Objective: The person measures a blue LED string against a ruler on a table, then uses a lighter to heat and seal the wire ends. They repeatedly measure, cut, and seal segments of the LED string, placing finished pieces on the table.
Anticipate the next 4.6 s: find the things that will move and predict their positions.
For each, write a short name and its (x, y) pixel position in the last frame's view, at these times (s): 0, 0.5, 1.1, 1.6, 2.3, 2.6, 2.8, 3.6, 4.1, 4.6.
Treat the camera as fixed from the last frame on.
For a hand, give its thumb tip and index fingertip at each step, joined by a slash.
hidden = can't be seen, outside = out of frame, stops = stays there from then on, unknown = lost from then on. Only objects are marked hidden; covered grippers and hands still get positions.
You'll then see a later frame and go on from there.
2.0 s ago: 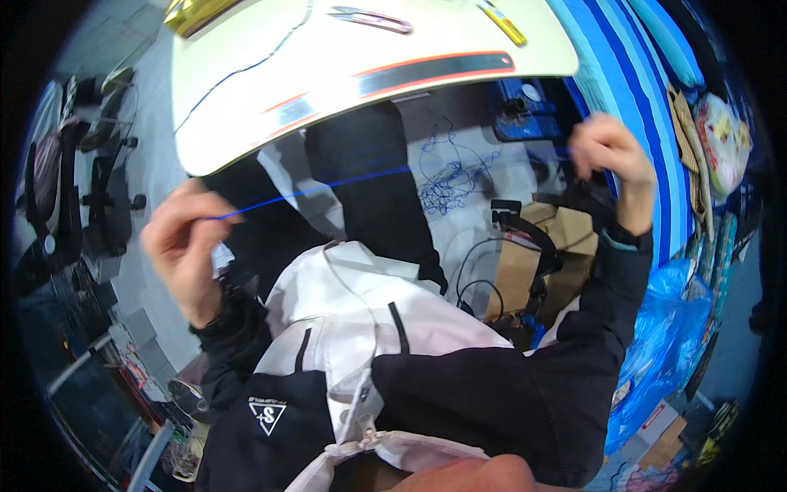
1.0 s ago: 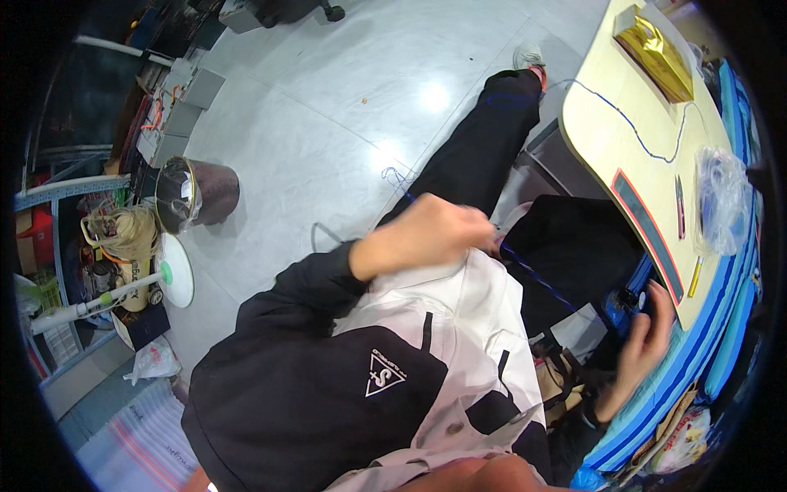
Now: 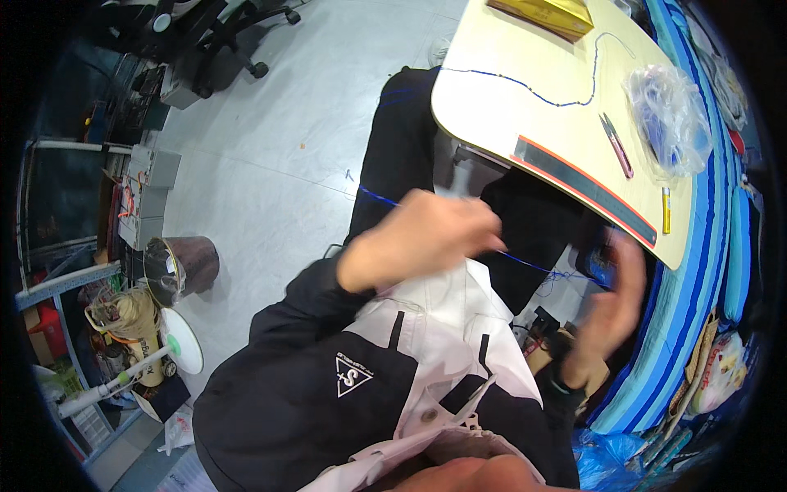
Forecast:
blue beaded string: (523, 262) (502, 225) (495, 222) (459, 232) (445, 223) (454, 229) (459, 234) (495, 223) (532, 191) (539, 205)
left hand: (486, 238)/(479, 228) (433, 195)/(429, 203) (411, 188)/(411, 186) (425, 213)/(427, 215) (406, 193)/(405, 198) (417, 196)/(428, 209) (428, 199)/(439, 214) (439, 190)/(438, 192) (265, 62)/(272, 54) (154, 70)/(155, 68)
right hand: (612, 288)/(622, 257) (608, 253)/(597, 263) (582, 259)/(570, 268) (471, 258)/(471, 228) (491, 253)/(472, 264) (496, 250)/(478, 256) (509, 243)/(490, 248) (542, 256)/(536, 265) (627, 282)/(618, 293) (660, 304)/(650, 309)

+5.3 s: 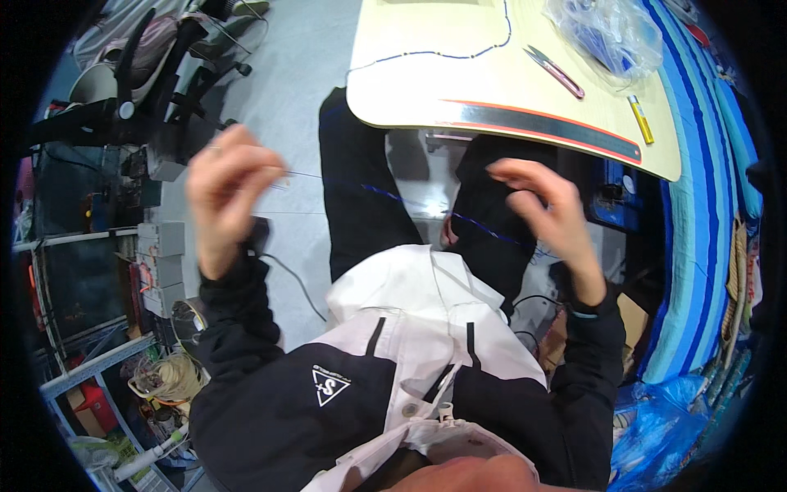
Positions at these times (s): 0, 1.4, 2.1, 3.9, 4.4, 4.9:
blue beaded string: (400, 199) (427, 199) (427, 161) hidden (455, 128) (531, 296)
left hand: (264, 171)/(268, 169) (227, 172)/(229, 168) (263, 138)/(264, 140) (148, 221)/(151, 225) (162, 224)/(162, 230) (167, 206)/(167, 205)
right hand: (516, 202)/(508, 178) (558, 222)/(563, 200) (580, 203)/(576, 227) unknown

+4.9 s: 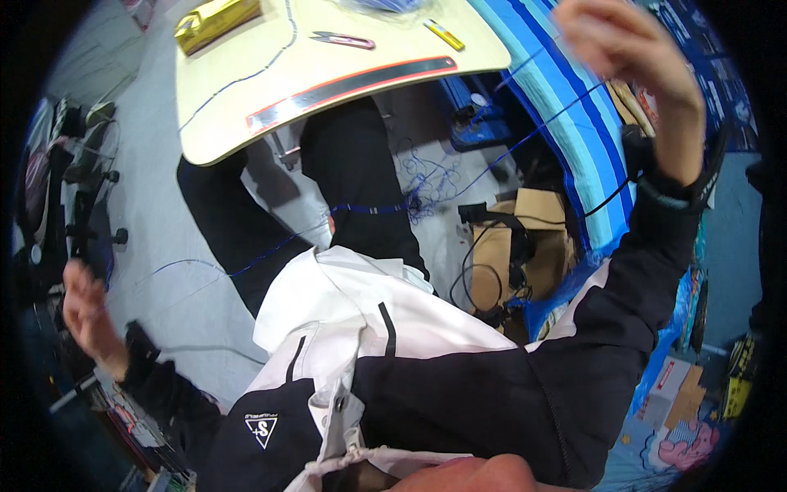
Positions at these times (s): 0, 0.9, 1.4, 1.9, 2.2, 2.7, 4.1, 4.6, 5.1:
blue beaded string: (350, 208) (212, 236) (185, 236) (194, 256) (224, 268) (251, 265) (148, 244) (154, 274) (169, 324)
left hand: (92, 311)/(92, 312) (87, 238)/(99, 233) (55, 290)/(59, 285) (79, 272)/(80, 264) (208, 208)/(211, 227) (165, 203)/(166, 203) unknown
right hand: (592, 16)/(565, 22) (632, 48)/(623, 55) unknown

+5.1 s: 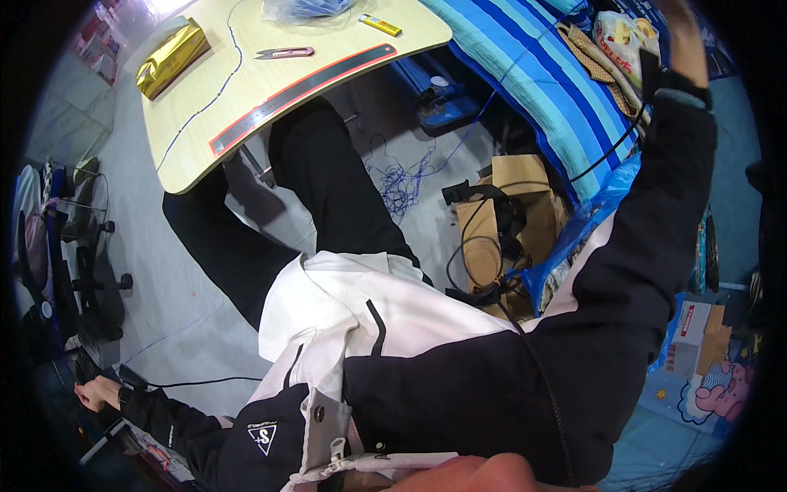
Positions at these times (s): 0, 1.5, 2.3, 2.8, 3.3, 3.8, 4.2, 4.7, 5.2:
blue beaded string: (166, 338) (211, 184) (160, 254) (169, 244) (253, 185) (259, 141) (257, 128) stops
left hand: (74, 383)/(72, 383) (105, 321)/(106, 318) (101, 328)/(103, 327) (153, 243)/(157, 248) (230, 165)/(243, 172) (216, 176)/(215, 170) (214, 161)/(213, 154) stops
right hand: outside (407, 61)/(420, 71) (250, 161)/(266, 180) (185, 252)/(197, 248) (210, 91)/(218, 90) (314, 111)/(313, 103) (313, 101)/(308, 91) (308, 102)/(301, 90) (308, 101)/(301, 90)

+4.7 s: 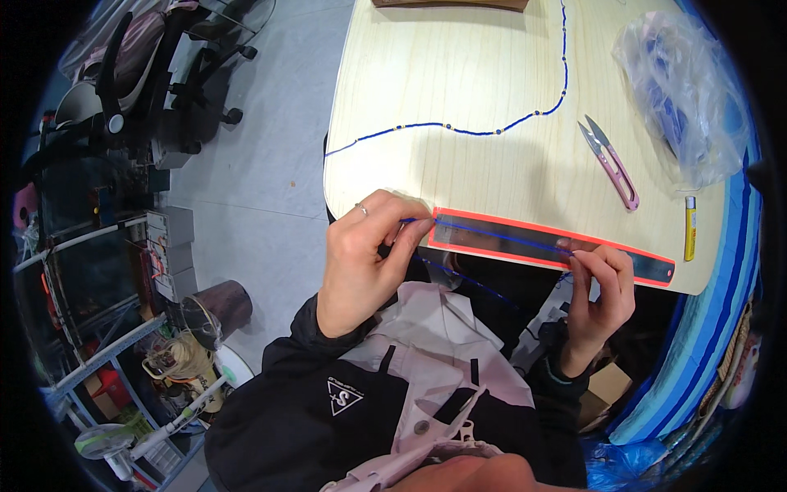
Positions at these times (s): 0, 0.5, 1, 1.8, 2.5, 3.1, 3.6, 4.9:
blue beaded string: (502, 236) (502, 236) (504, 236) (516, 236) (514, 259) (522, 249) (529, 249) (527, 240)
right hand: (574, 257)/(585, 252) (575, 257)/(584, 252) (575, 254)/(583, 251) (598, 260)/(610, 255) (607, 286)/(613, 278) (609, 280)/(615, 276) (607, 274)/(621, 275) (607, 290)/(611, 258)

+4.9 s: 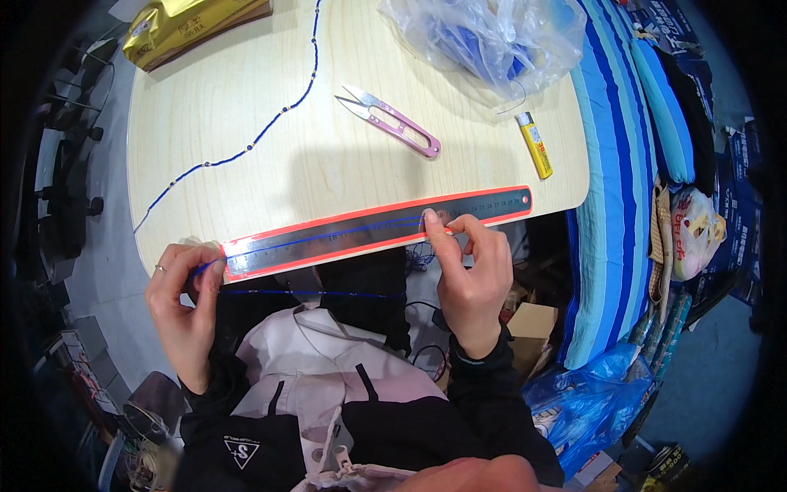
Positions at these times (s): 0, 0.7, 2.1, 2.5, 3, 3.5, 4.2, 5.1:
blue beaded string: (326, 236) (330, 238) (338, 233) (327, 235) (327, 238) (324, 236) (269, 245) (267, 242)
right hand: (454, 246)/(436, 215) (443, 230)/(450, 212) (472, 218)/(479, 207) (441, 222)/(449, 213) (452, 211)/(462, 206) (455, 211)/(463, 203) (262, 320)/(255, 272) (268, 313)/(256, 278)

